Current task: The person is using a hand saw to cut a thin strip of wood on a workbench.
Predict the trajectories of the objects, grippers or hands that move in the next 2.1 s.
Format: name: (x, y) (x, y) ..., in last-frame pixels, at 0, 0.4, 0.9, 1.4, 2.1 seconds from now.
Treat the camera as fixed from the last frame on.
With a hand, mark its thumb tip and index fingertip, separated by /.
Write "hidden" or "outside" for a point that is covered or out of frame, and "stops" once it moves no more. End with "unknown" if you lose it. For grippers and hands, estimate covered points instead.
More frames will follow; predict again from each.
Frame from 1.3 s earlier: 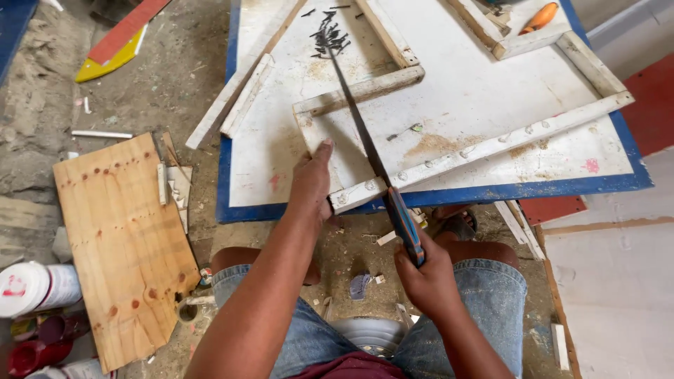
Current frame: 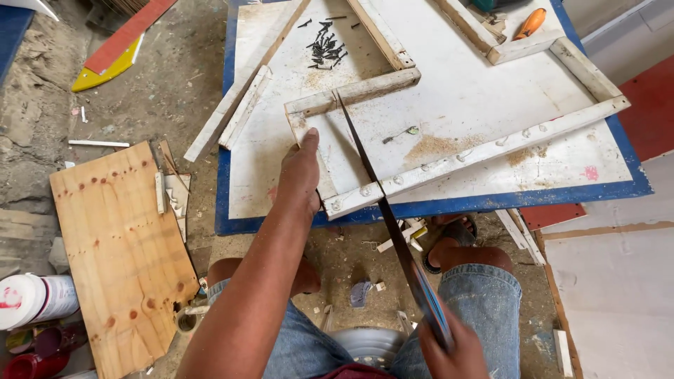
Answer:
hand saw with blue and black handle: (394, 232) (402, 261) (395, 245) (385, 214) (407, 267)
left hand: (314, 128)/(304, 142) (309, 135)/(303, 151) (311, 128)/(305, 147) (315, 141)/(305, 154) (315, 145)/(305, 156)
right hand: (420, 318)/(419, 296) (438, 365)/(432, 305) (429, 345)/(433, 304) (416, 310)/(415, 291) (440, 367)/(445, 341)

